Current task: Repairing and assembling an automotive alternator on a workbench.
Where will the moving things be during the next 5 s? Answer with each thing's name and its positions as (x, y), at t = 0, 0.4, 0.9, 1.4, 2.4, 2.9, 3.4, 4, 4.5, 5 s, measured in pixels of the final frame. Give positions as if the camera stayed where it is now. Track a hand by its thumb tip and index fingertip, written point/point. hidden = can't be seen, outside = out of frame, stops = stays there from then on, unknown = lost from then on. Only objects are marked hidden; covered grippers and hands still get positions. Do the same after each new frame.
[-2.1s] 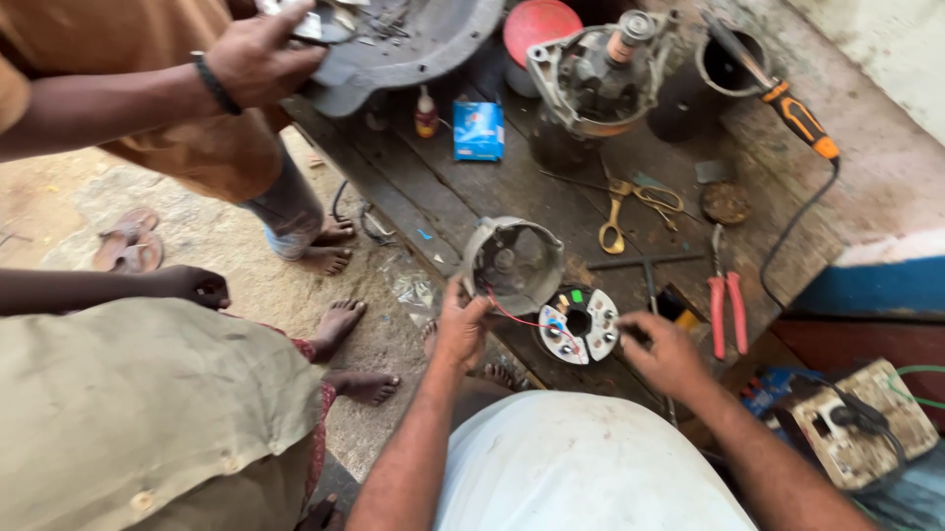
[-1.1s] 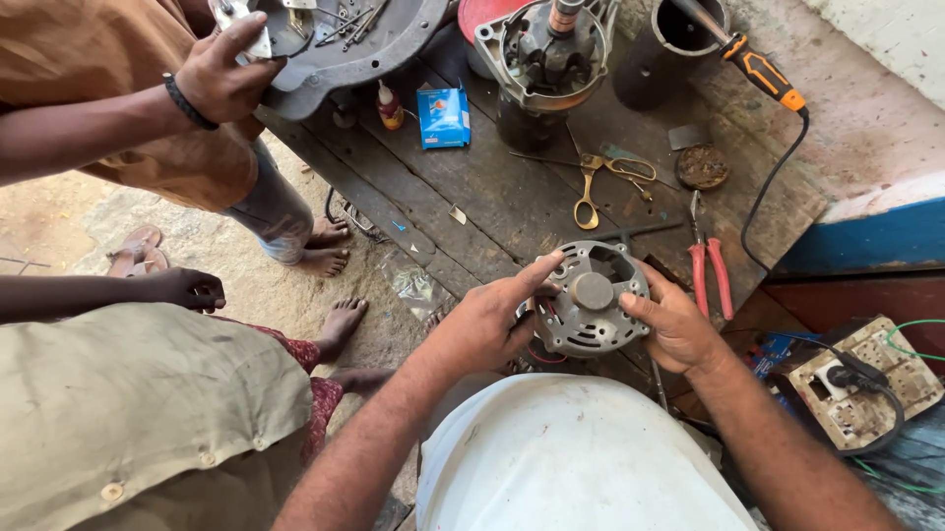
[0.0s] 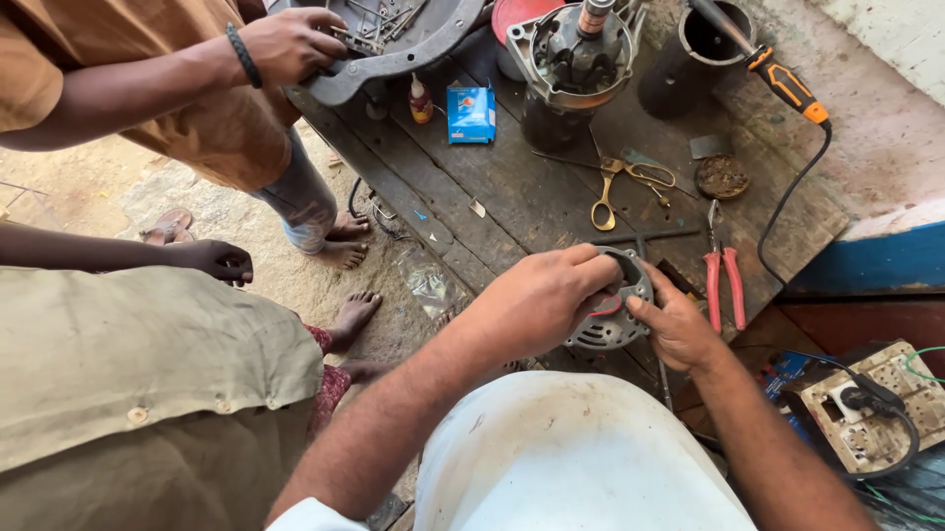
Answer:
grey alternator rear housing cover: (605, 302) (570, 306) (576, 312) (569, 301) (563, 300) (561, 297) (561, 295) (558, 294) stops
thin red wire: (602, 308) (544, 382) (546, 349) (549, 340) (534, 358) (525, 352) (530, 347) (528, 345) (526, 343) (511, 275)
left hand: (607, 304)/(608, 286) (516, 418)/(512, 406) (535, 299)/(530, 292) (529, 297)/(524, 286) (524, 301)/(523, 289) (521, 293)/(517, 280) (521, 292)/(516, 280) (520, 290)/(510, 276) (521, 294)/(508, 278) (523, 298)/(505, 253)
right hand: (632, 300)/(622, 264) (603, 302)/(594, 259) (593, 297)/(572, 257) (579, 275)/(562, 250) (602, 305)/(599, 275) (599, 303)/(602, 273) stops

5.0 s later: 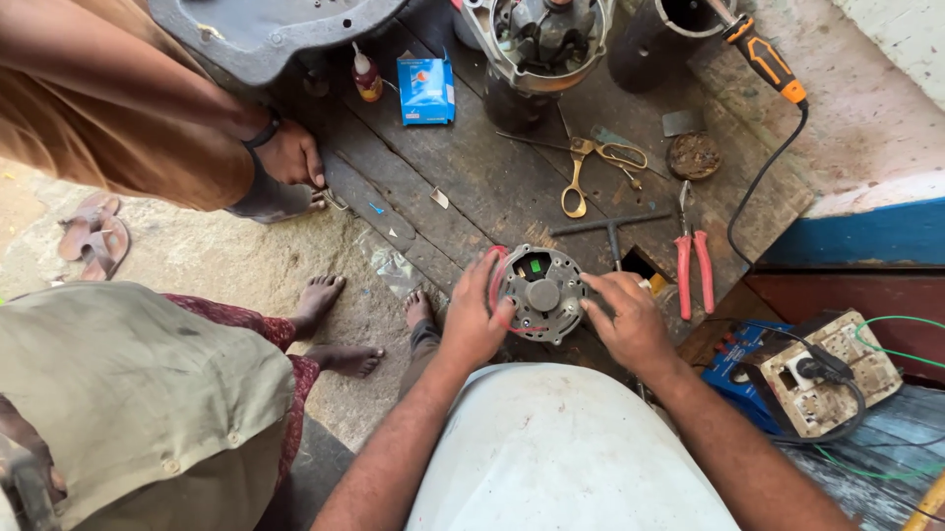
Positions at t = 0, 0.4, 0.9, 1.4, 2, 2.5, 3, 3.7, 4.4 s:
grey alternator rear housing cover: (540, 294) (555, 291) (552, 291) (559, 292) (560, 291) (557, 292) (549, 292) (553, 290) (555, 285)
thin red wire: (495, 273) (546, 250) (536, 257) (547, 260) (546, 259) (542, 260) (485, 307) (494, 308) (497, 281)
left hand: (509, 301)/(489, 253) (562, 354)/(550, 261) (558, 349)/(552, 260) (570, 346)/(561, 263) (571, 347)/(559, 263) (572, 346)/(560, 264) (508, 337)/(485, 278) (496, 319)/(502, 339) (534, 309)/(518, 270)
right hand: (582, 305)/(585, 276) (574, 295)/(575, 280) (578, 296)/(580, 285) (585, 298)/(589, 289) (600, 305)/(590, 277) (584, 299)/(586, 288) (604, 307)/(614, 278) (588, 312)/(588, 297) (587, 304)/(578, 286)

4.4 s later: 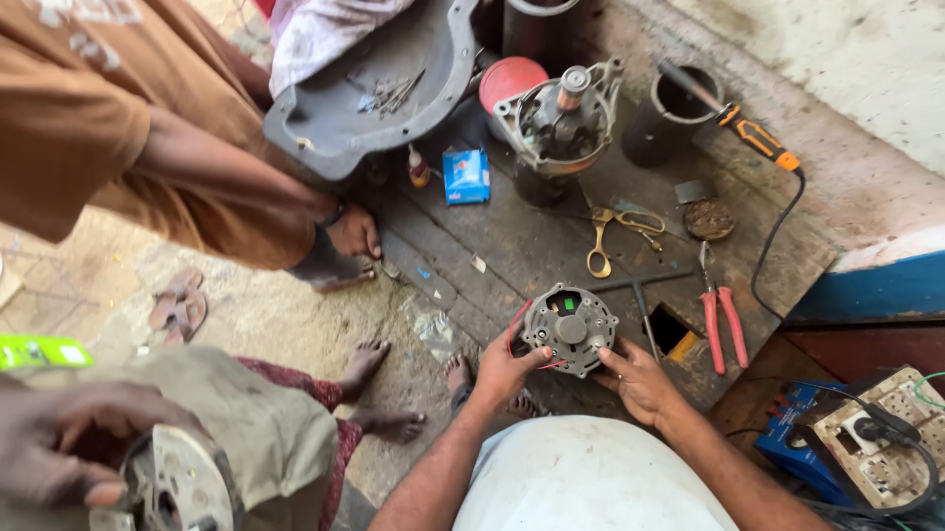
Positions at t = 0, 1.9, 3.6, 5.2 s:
grey alternator rear housing cover: (569, 329) (590, 316) stops
thin red wire: (515, 327) (524, 279) stops
left hand: (551, 353)/(536, 319) (385, 64)/(384, 63) (387, 111)/(391, 108) (392, 80)/(396, 89)

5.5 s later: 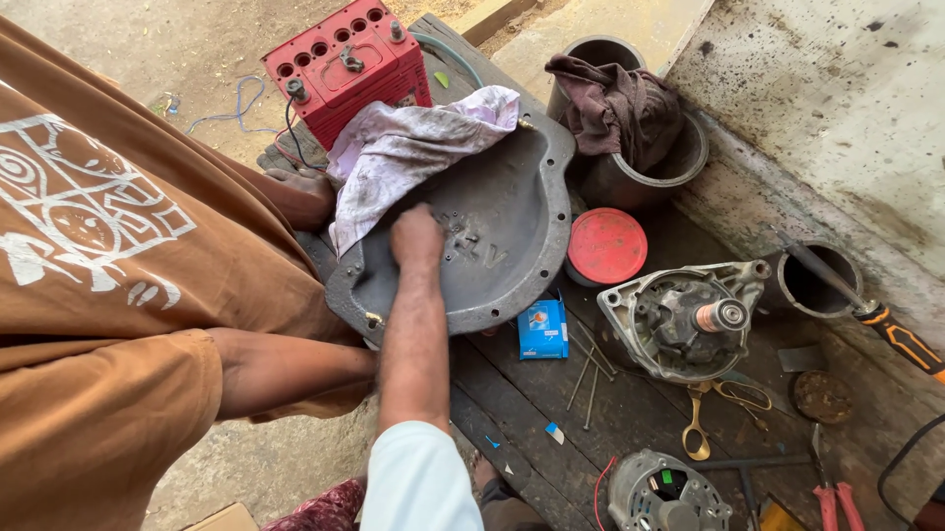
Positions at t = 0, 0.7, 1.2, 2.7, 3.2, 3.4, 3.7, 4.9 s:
handful of small dark washers: hidden (443, 393) outside hidden hidden hidden hidden hidden
left hand: (454, 234)/(434, 222) (422, 347)/(438, 350) outside outside outside outside outside outside

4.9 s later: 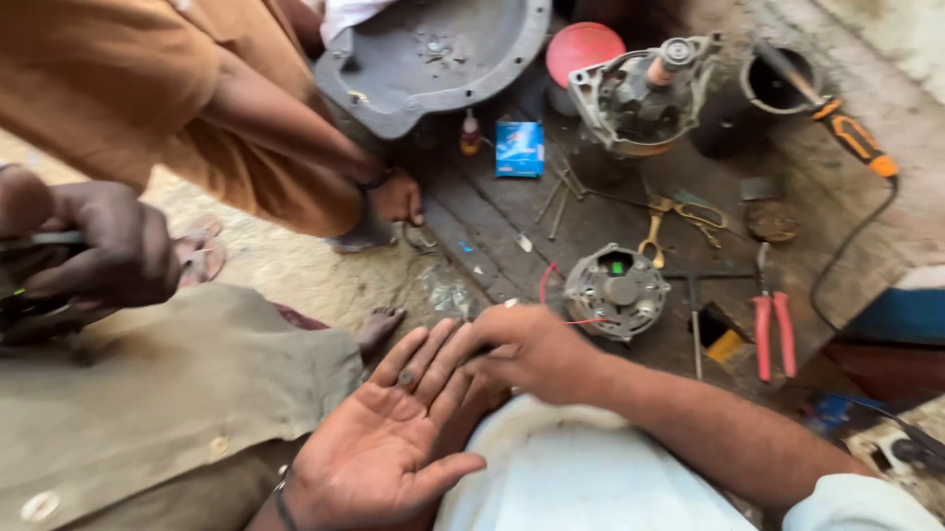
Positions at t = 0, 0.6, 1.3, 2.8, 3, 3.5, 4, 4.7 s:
small metal washer: (406, 378) (406, 378) (406, 378) (406, 378) (406, 378) (406, 378) (406, 378) (435, 375)
left hand: (470, 447)/(461, 336) (385, 372)/(410, 321) (377, 387)/(398, 330) (377, 398)/(386, 357) (377, 408)/(381, 368) (386, 397)/(395, 365) (391, 388)/(377, 366) (416, 391)/(445, 375)
right hand: (485, 366)/(471, 347) (599, 285)/(596, 274) (599, 298)/(592, 278) (611, 288)/(604, 274) (613, 287)/(603, 270) (617, 293)/(613, 277) (568, 330)/(555, 305) (463, 395)/(428, 360)

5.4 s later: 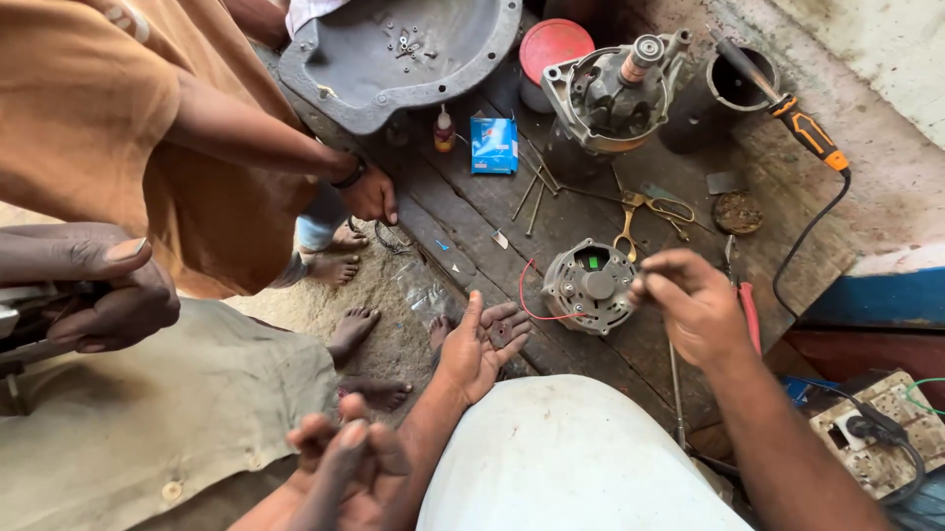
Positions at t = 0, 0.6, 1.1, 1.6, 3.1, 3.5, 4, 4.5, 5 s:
thin red wire: (524, 301) (524, 301) (562, 319) (558, 310) (559, 277) (566, 293) (565, 308) stops
left hand: (473, 294)/(517, 307) (545, 328)/(544, 318) (552, 350)/(551, 350) (547, 339)/(545, 337) (529, 296)/(532, 293) (534, 330)/(538, 325) (538, 339)/(535, 336) stops
right hand: (648, 287)/(644, 275) (589, 317)/(590, 301) (573, 310)/(574, 292) (573, 309)/(571, 293) (566, 316)/(570, 300) (567, 313)/(567, 298) (558, 315)/(571, 306) (574, 309)/(572, 297) (623, 287)/(625, 274)

